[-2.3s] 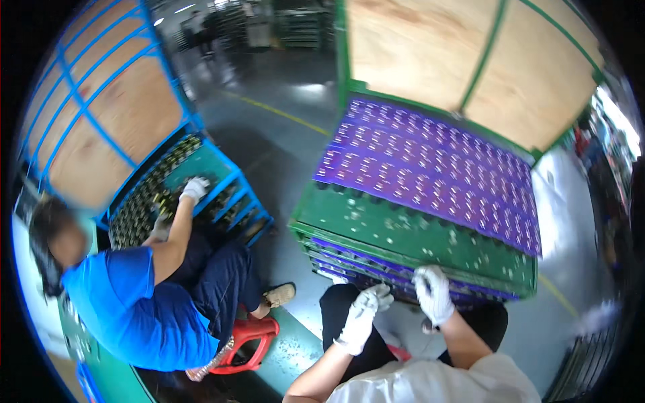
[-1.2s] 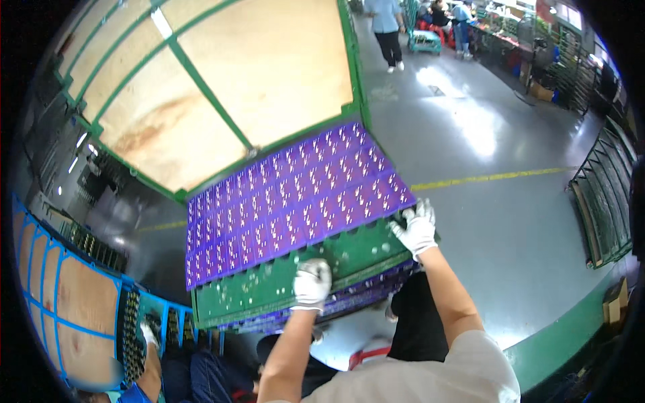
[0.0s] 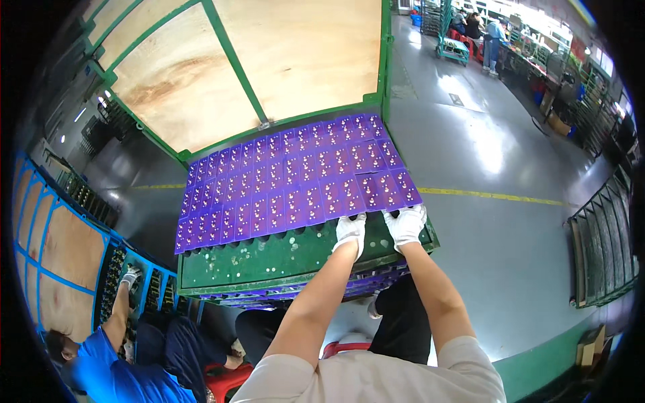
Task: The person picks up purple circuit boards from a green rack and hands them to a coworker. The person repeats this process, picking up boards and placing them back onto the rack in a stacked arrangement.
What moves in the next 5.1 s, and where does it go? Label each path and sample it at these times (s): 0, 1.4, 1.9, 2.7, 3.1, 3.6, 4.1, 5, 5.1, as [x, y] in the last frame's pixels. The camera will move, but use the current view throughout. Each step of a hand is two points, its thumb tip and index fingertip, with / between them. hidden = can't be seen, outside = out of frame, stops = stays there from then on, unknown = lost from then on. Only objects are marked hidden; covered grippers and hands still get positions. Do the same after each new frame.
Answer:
purple double circuit board: [397, 189] [408, 201] [420, 211] [382, 244] [255, 293] hidden hidden [197, 335] [194, 338]
purple double circuit board: [361, 193] [364, 202] [373, 194] [371, 192] [371, 192] [373, 184] [379, 184] [385, 205] [393, 207]
left hand: [364, 209]/[346, 206] [359, 212]/[380, 210] [363, 204]/[358, 212] [345, 263]/[366, 250] [225, 289]/[255, 261] unknown
right hand: [385, 208]/[401, 195] [395, 223]/[415, 204] [407, 228]/[424, 217] [367, 279]/[390, 251] [308, 320]/[303, 305] [367, 186]/[389, 172] [372, 183]/[393, 168] [379, 218]/[401, 207] [384, 215]/[406, 207]

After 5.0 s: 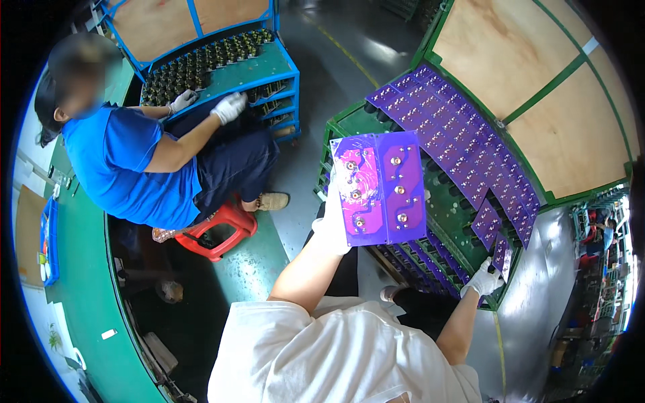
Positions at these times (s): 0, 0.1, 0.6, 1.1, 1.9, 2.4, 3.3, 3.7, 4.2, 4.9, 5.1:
purple double circuit board: [378, 188] [375, 189] [367, 185] [371, 198] [313, 186] [262, 139] [259, 142] [253, 91] hidden hidden hidden
purple double circuit board: [501, 256] [503, 262] [531, 247] [492, 192] [403, 159] [318, 113] [300, 110] [279, 83] hidden hidden hidden
left hand: [346, 159]/[387, 155] [343, 159]/[386, 154] [352, 172]/[394, 162] [361, 176]/[407, 169] [308, 184]/[325, 165] [295, 175]/[277, 163] [281, 153]/[267, 138] [247, 129]/[262, 111] [361, 171]/[377, 173] [455, 190]/[442, 175] [455, 189]/[440, 174]
right hand: [491, 257]/[501, 267] [495, 260]/[503, 271] [513, 258]/[538, 266] [460, 211]/[503, 204] [381, 198]/[405, 173] [304, 156]/[326, 115] [288, 142]/[302, 114] [270, 133]/[277, 112] [445, 247]/[452, 246] [459, 211]/[482, 219] [463, 210]/[482, 217]

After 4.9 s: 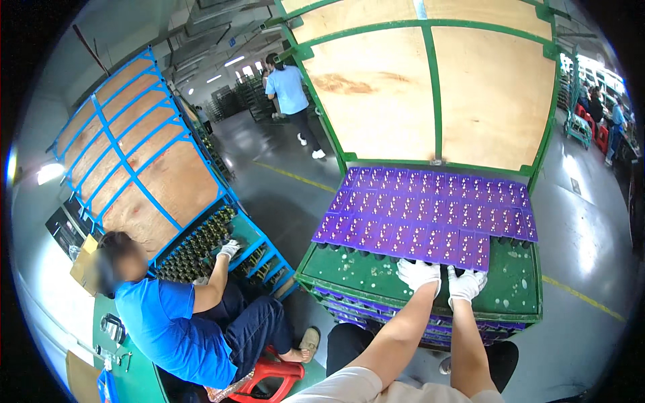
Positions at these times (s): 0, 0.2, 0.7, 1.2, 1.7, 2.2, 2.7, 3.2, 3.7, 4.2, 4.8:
purple double circuit board: [474, 251] [475, 250] [475, 249] [476, 246] [473, 249] [500, 271] [476, 276] [428, 291] [403, 291] [399, 289] [371, 297]
purple single circuit board: [450, 246] [450, 245] [453, 245] [449, 236] [426, 234] [453, 268] [441, 284] [384, 309] [364, 307] [358, 305] [339, 315]
purple single circuit board: [433, 244] [434, 243] [437, 243] [432, 239] [424, 217] [418, 230] stops
left hand: [434, 256]/[416, 252] [435, 254]/[416, 252] [439, 256]/[423, 257] [435, 248]/[435, 251] [423, 243]/[438, 245] [452, 285]/[449, 278] [451, 310]/[434, 275] [374, 309]/[366, 279] [360, 314]/[362, 282] [356, 309]/[357, 283] [340, 316]/[354, 297]
right hand: [451, 269]/[478, 257] [455, 265]/[476, 256] [456, 266]/[474, 256] [456, 262]/[474, 250] [460, 265]/[473, 260] [484, 289]/[500, 279] [445, 304]/[484, 288] [407, 316]/[446, 296] [398, 314]/[425, 292] [392, 317]/[416, 294] [368, 326]/[389, 296]

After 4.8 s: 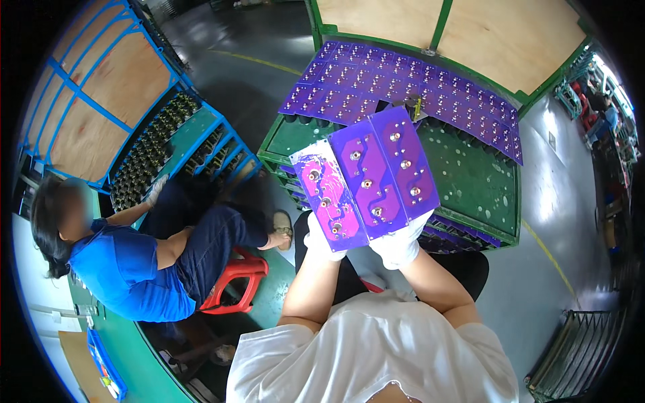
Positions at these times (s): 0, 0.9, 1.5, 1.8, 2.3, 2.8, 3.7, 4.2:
purple double circuit board: [384, 171] [331, 196] [291, 198] [279, 204] [237, 203] [190, 216] hidden hidden
purple single circuit board: [328, 197] [285, 227] [251, 232] [243, 240] [215, 243] [186, 250] hidden hidden
purple single circuit board: [408, 109] [408, 109] [396, 108] [405, 119] [441, 151] [439, 147] [419, 144] [427, 145]
purple double circuit board: [393, 128] [393, 128] [393, 128] [393, 128] [393, 128] [393, 128] [393, 128] [410, 128]
left hand: [320, 200]/[337, 176] [297, 197]/[314, 174] [268, 204]/[282, 180] [257, 212]/[270, 188] [227, 227]/[236, 200] [189, 221]/[199, 191] [342, 148]/[342, 141] [404, 146]/[398, 139]
right hand: [358, 214]/[389, 176] [331, 243]/[333, 213] [390, 118]/[384, 96] [407, 119]/[405, 115] [423, 166]/[441, 164] [415, 155]/[449, 157] [396, 158]/[424, 144] [408, 156]/[425, 150]

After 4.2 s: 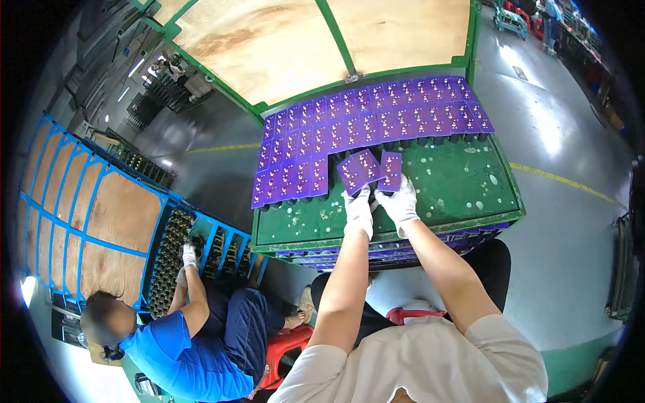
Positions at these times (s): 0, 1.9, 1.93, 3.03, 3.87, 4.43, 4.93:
purple single circuit board: [390, 171] [424, 254] [423, 254] [321, 289] [280, 295] [228, 317] [211, 331]
purple double circuit board: [360, 171] [374, 260] [373, 262] [381, 262] [326, 281] [264, 284] [226, 300]
left hand: [367, 187]/[359, 183] [388, 295]/[356, 273] [386, 296]/[355, 272] [353, 303]/[331, 261] [312, 310]/[307, 280] [275, 316]/[261, 298] [239, 326]/[229, 324]
right hand: [377, 193]/[390, 178] [395, 278]/[401, 242] [394, 278]/[401, 243] [387, 283]/[393, 243] [334, 312]/[324, 265] [282, 310]/[266, 268] [243, 315]/[232, 288]

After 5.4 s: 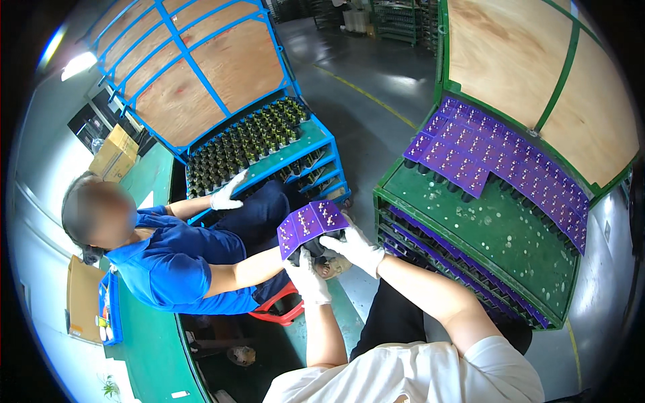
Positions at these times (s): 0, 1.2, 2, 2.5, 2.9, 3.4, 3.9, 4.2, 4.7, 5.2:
bunch of purple circuit boards: [450, 165] [450, 165] [454, 167] [492, 217] [527, 264] [515, 281] [509, 286] [512, 282] [522, 278] [522, 271]
left hand: [303, 251]/[291, 243] [409, 207]/[404, 198] [440, 174]/[424, 161] [473, 227]/[456, 207] [505, 302]/[509, 270] [489, 325]/[501, 298] [482, 327]/[498, 306] [484, 325]/[495, 301] [498, 319]/[508, 295] [501, 309]/[506, 282]
right hand: [322, 242]/[327, 214] [455, 210]/[474, 205] [454, 189]/[472, 186] [484, 238]/[494, 232] [511, 295]/[522, 278] [508, 306]/[515, 282] [507, 308]/[517, 283] [510, 304]/[522, 282] stops

